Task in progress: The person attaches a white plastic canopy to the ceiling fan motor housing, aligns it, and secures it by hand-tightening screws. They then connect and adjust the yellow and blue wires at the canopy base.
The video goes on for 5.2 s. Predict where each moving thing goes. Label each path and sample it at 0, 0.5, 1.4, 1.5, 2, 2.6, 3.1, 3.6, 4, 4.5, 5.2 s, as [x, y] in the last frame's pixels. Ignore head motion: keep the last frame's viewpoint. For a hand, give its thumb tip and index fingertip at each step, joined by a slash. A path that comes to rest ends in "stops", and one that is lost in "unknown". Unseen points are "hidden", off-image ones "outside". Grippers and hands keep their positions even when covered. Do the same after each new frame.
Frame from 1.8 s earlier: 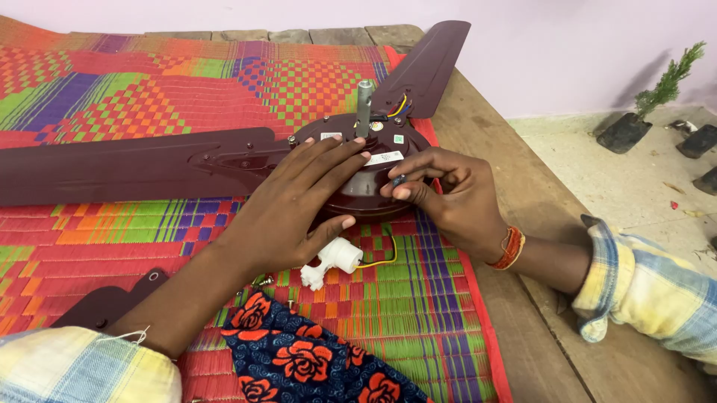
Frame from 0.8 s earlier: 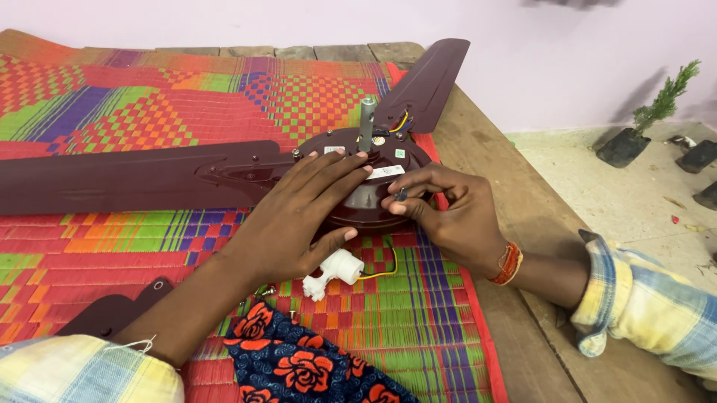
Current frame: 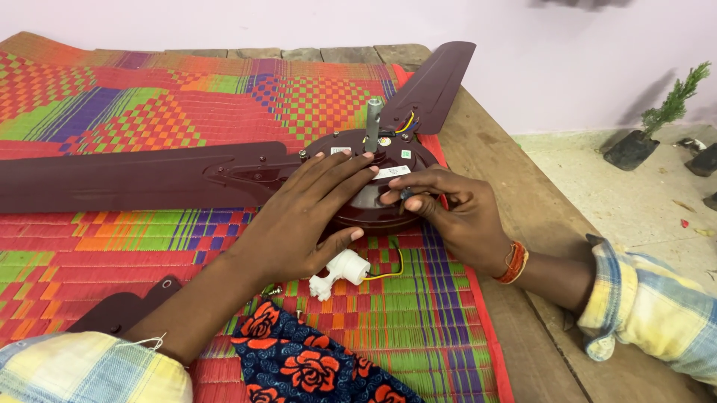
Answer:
right hand: [407, 200]/[393, 183] [406, 205]/[403, 194] [405, 208]/[403, 195] [404, 205]/[405, 198] [412, 198]/[388, 194] [407, 203]/[397, 202] [405, 204]/[398, 203] [409, 197]/[387, 190] [403, 198]/[392, 200] [404, 202]/[391, 196] [403, 200]/[396, 194]

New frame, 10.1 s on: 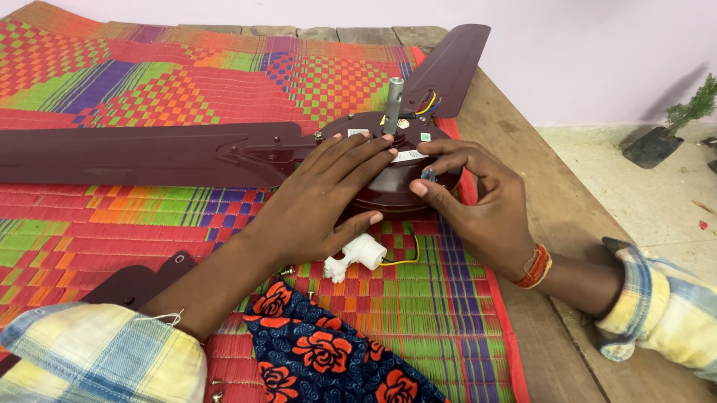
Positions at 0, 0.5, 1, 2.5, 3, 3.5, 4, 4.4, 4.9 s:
small blue-handled screwdriver: [428, 177] [422, 178] [426, 181] [424, 176] [440, 157] [428, 169] [430, 202] [418, 212] [402, 250]
left hand: [380, 219]/[391, 147] [381, 219]/[390, 147] [380, 219]/[388, 149] [382, 220]/[391, 148] [379, 219]/[389, 149] [380, 218]/[391, 148] [378, 221]/[391, 148] [377, 220]/[393, 150] [370, 243]/[395, 176]
right hand: [420, 187]/[428, 176] [430, 182]/[412, 172] [437, 172]/[415, 174] [428, 183]/[416, 168] [445, 161]/[430, 162] [427, 183]/[418, 177] [430, 201]/[432, 195] [423, 213]/[421, 198] [416, 242]/[407, 229]

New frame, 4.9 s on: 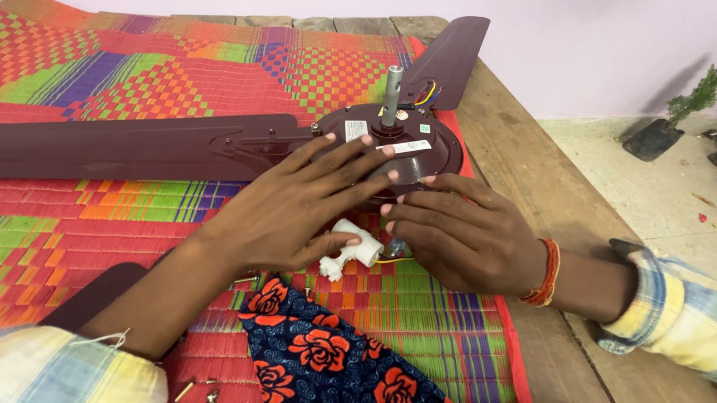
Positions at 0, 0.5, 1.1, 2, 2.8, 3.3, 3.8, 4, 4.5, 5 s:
small blue-handled screwdriver: [395, 246] [383, 293] [382, 287] [378, 285] [378, 279] [388, 251] [406, 151] [419, 130] [420, 132] [411, 147]
white plastic capacitor with connector and yellow wire: [355, 247] [350, 252] [349, 251] [347, 250] [348, 249] [362, 231] [381, 142] [392, 127] stops
left hand: [362, 240]/[387, 169] [325, 253]/[368, 237] [313, 268]/[371, 234] [324, 257]/[373, 228] [327, 248]/[371, 221] [331, 228]/[376, 200] [335, 152]/[387, 111] [350, 138]/[395, 100] [363, 143]/[377, 101] [364, 147]/[380, 106]
right hand: [410, 238]/[400, 225] [404, 282]/[377, 268] [407, 286]/[379, 264] [409, 284]/[378, 265] [401, 275]/[378, 256] [405, 247]/[391, 230] [425, 150]/[419, 140] [436, 129]/[427, 121] [442, 133]/[431, 123] [441, 145]/[420, 133]

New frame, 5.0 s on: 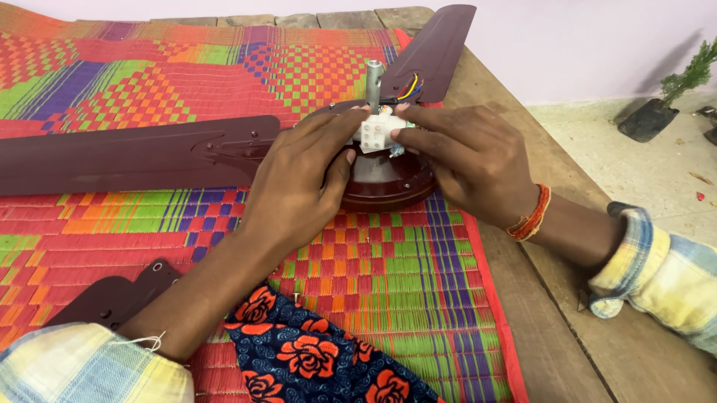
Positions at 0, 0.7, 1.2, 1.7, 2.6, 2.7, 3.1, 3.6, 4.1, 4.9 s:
small blue-handled screwdriver: [397, 149] [410, 133] [417, 119] [421, 114] [419, 104] [418, 104] [415, 108] [414, 96] [406, 99] [404, 114]
white plastic capacitor with connector and yellow wire: [380, 132] [385, 124] [389, 121] [392, 121] [387, 118] [385, 117] [383, 113] [376, 99] [369, 94] [366, 94]
left hand: [349, 151]/[363, 110] [353, 157]/[365, 108] [350, 157]/[362, 102] [351, 161]/[372, 110] [350, 159]/[370, 102] [346, 161]/[366, 100] [349, 158]/[368, 90] [357, 147]/[358, 70] [377, 128]/[354, 64] [375, 128]/[354, 57]
right hand: [426, 146]/[405, 135] [420, 139]/[411, 122] [422, 131]/[419, 109] [423, 124]/[420, 105] [419, 129]/[410, 107] [419, 130]/[410, 107] [414, 135]/[409, 113] [414, 124]/[404, 100] [408, 127]/[393, 105] [410, 127]/[402, 101]

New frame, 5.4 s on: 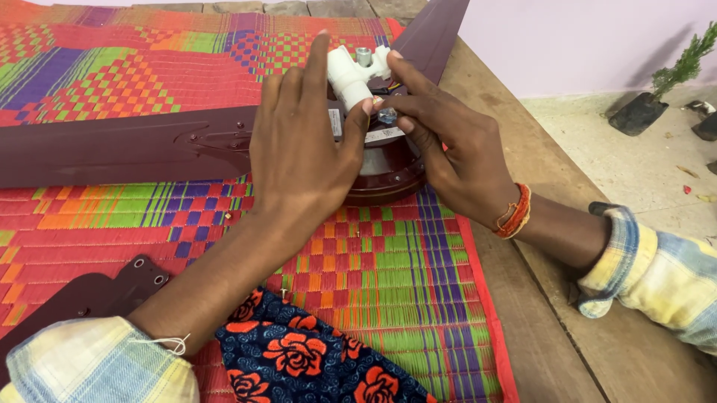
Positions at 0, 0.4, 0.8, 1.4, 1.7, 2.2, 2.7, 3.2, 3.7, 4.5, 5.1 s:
small blue-handled screwdriver: [388, 116] [396, 102] [403, 92] [416, 89] [397, 129] [372, 231] [345, 284] [237, 287] [242, 293] [248, 309] [257, 320]
white plastic capacitor with connector and yellow wire: [352, 78] [354, 79] [355, 76] [354, 85] [355, 95] [360, 111] [356, 106] [356, 113] [354, 117] [359, 119] [349, 122]
left hand: [370, 106]/[312, 34] [371, 105]/[322, 56] [378, 99]/[326, 36] [384, 93]/[343, 71] [383, 113]/[345, 84] [377, 133]/[351, 115] [381, 120]/[340, 74] [372, 139]/[344, 82] [366, 145]/[347, 91] [361, 147]/[347, 75] [364, 154]/[352, 59]
right hand: [399, 120]/[385, 101] [406, 113]/[391, 92] [411, 110]/[392, 90] [416, 106]/[404, 90] [393, 150]/[388, 133] [385, 219]/[359, 218] [361, 301]/[330, 285] [218, 310]/[229, 282] [243, 306]/[243, 295] [277, 307]/[256, 291] [277, 316]/[241, 299]

